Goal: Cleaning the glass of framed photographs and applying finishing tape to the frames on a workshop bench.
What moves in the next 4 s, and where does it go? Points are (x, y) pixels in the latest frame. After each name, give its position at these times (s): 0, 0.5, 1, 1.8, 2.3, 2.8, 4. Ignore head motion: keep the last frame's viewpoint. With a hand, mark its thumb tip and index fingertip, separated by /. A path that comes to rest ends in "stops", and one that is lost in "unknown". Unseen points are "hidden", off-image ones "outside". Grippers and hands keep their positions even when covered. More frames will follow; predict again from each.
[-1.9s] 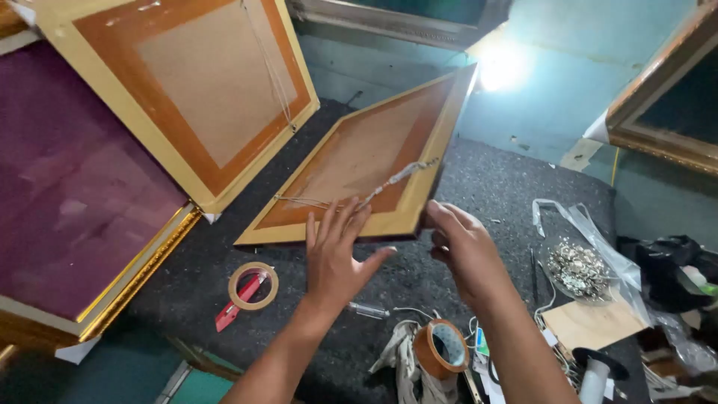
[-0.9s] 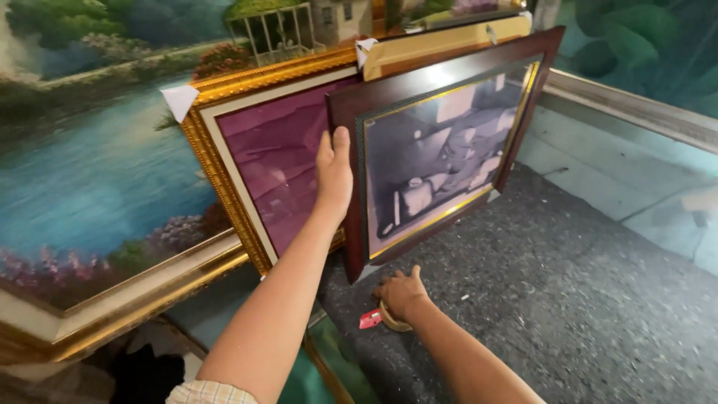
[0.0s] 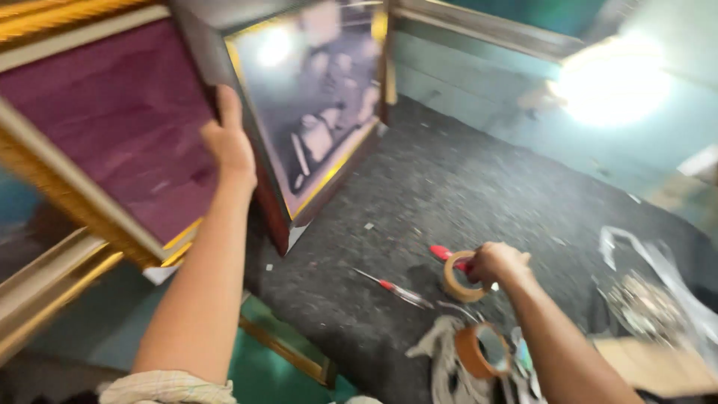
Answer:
dark wooden framed portrait photo: (309, 107) (373, 111) (400, 145) (396, 172) (401, 187) stops
tan tape roll: (466, 276) (568, 347) stops
red utility knife: (451, 258) (559, 321) stops
orange-brown packing tape roll: (484, 351) (484, 351) (482, 340) (477, 334) (478, 339) (478, 343) (549, 395)
clear and red screwdriver: (395, 290) (395, 290) (395, 290) (388, 271) (431, 278) (505, 312) hidden
grey cleaning rag: (447, 359) (447, 359) (440, 370) (447, 327) (447, 327) (450, 369) (462, 342)
clear plastic strip: hidden (435, 206) (476, 219) (479, 217) (482, 225) (489, 226) (489, 226)
left hand: (228, 80)/(220, 96) (305, 122)/(293, 153) (326, 142)/(331, 166) (309, 180)/(328, 211) (338, 216)/(340, 226) (455, 337)/(429, 325) (386, 303)/(395, 272)
right hand: (470, 280)/(475, 267) (585, 365)/(597, 367) (419, 317)/(438, 291) (399, 300)/(385, 266) (438, 312)/(430, 300) (506, 335)/(514, 329) (533, 312)/(508, 314)

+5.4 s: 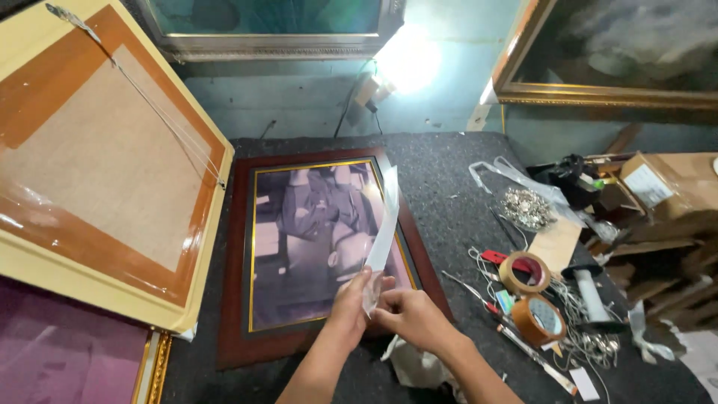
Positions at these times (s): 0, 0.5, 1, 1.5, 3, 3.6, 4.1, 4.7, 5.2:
clear plastic strip: (384, 236) (393, 201) (345, 262) (359, 300) (426, 282) (398, 271) (393, 276) (414, 280) (406, 288)
left hand: (369, 268)/(382, 273) (373, 239)/(376, 250) (243, 294)/(243, 283) (247, 309)/(251, 290) (436, 259)/(434, 262) (401, 258)/(402, 264) (410, 259)/(407, 262) (414, 259)/(404, 280) (404, 261)/(401, 277)
right hand: (376, 314)/(398, 318) (372, 201)/(362, 213) (429, 190)/(431, 191) (484, 270)/(481, 258) (460, 253)/(423, 257) (432, 308)/(436, 285) (437, 287)/(418, 284) (428, 299)/(427, 299) (433, 275)/(431, 284)

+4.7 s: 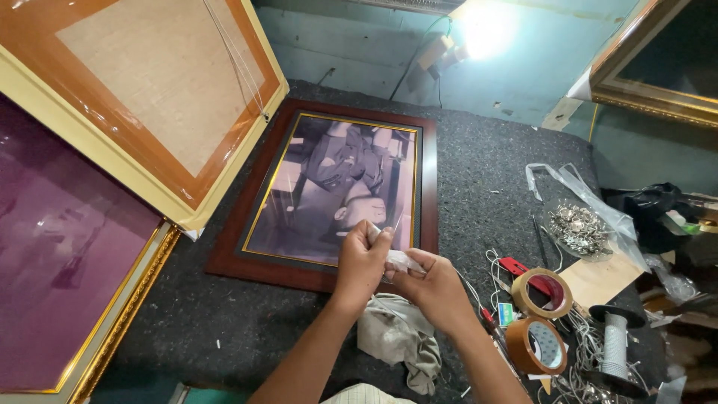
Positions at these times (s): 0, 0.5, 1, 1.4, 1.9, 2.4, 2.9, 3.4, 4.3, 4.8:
clear plastic strip: (397, 258) (387, 263) (396, 267) (386, 290) (410, 266) (384, 250) (382, 283) (382, 277) (395, 307) (401, 269)
left hand: (389, 230)/(369, 247) (380, 230)/(371, 245) (287, 232)/(292, 243) (335, 226)/(331, 217) (414, 273)/(401, 248) (393, 237)/(372, 243) (395, 253)/(394, 270) (381, 241)/(387, 256) (370, 259)/(356, 240) (389, 265)/(397, 246)
right hand: (386, 274)/(386, 273) (401, 251)/(399, 261) (518, 249)/(509, 259) (475, 252)/(476, 245) (405, 247)/(410, 234) (391, 265)/(389, 253) (407, 270)/(395, 275) (392, 265)/(390, 270) (413, 256)/(417, 249) (408, 263)/(410, 258)

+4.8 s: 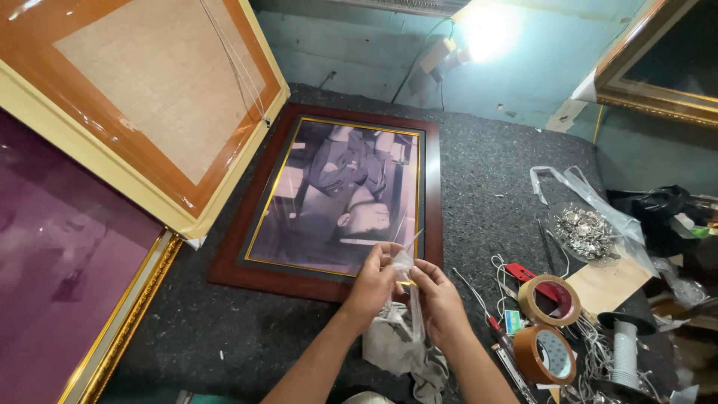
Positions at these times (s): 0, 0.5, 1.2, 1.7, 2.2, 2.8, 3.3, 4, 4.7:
clear plastic strip: (406, 275) (389, 267) (400, 282) (390, 273) (387, 260) (404, 283) (414, 278) (404, 263) (403, 254)
left hand: (394, 271)/(402, 252) (393, 260)/(369, 266) (393, 276)/(394, 291) (392, 272)/(394, 262) (374, 248)/(364, 250) (383, 241)/(375, 251) (412, 278)/(396, 262) (406, 264)/(397, 270) (408, 265)/(398, 262)
right hand: (412, 269)/(415, 264) (399, 281)/(395, 261) (408, 288)/(402, 276) (408, 278)/(398, 279) (418, 263)/(415, 262) (433, 251)/(425, 263) (413, 278)/(417, 267) (406, 271)/(407, 270) (405, 278)/(416, 266)

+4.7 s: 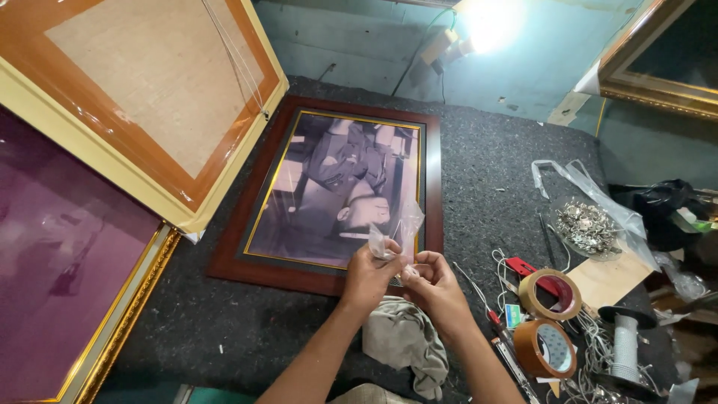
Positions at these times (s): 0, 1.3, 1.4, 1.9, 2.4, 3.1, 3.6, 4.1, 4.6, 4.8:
grey cleaning rag: (404, 340) (404, 340) (404, 340) (404, 340) (403, 347) (379, 288) (292, 296) (258, 301) (297, 307) (273, 303)
clear plastic strip: (403, 249) (395, 255) (399, 254) (466, 224) (558, 265) stops
left hand: (408, 259)/(398, 257) (404, 259)/(399, 255) (411, 258)/(398, 264) (354, 239)/(353, 244) (398, 333)/(397, 303) (224, 274)/(212, 253) (192, 274)/(183, 252) (203, 276)/(188, 253) stops
right hand: (405, 273)/(416, 261) (408, 270)/(408, 269) (412, 266)/(415, 275) (483, 244)/(475, 245) (438, 275)/(431, 275) (345, 285)/(358, 259) (274, 302)/(281, 274) (238, 311)/(242, 281) (297, 311)/(289, 282) (268, 306)/(258, 281)

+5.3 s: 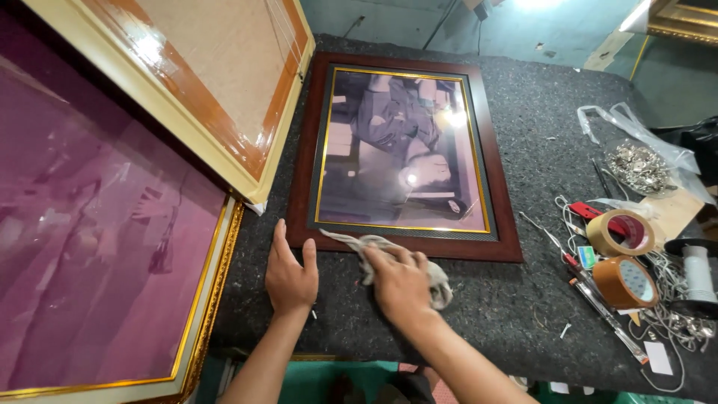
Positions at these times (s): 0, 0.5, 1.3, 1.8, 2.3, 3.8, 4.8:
grey cleaning rag: (403, 269) (485, 277) (447, 310) (461, 289) (455, 272) (437, 264) (437, 276)
left hand: (310, 241)/(281, 221) (301, 243)/(277, 224) (419, 262)/(436, 272) (337, 254)/(326, 230) (340, 257)/(313, 227) (339, 263)/(309, 230) (335, 264)/(309, 230)
right hand: (376, 269)/(363, 249) (511, 275)/(506, 256) (473, 279)/(451, 253) (441, 288)/(425, 279) (435, 271)/(420, 259) (423, 268)/(406, 256) (432, 274)/(415, 267)

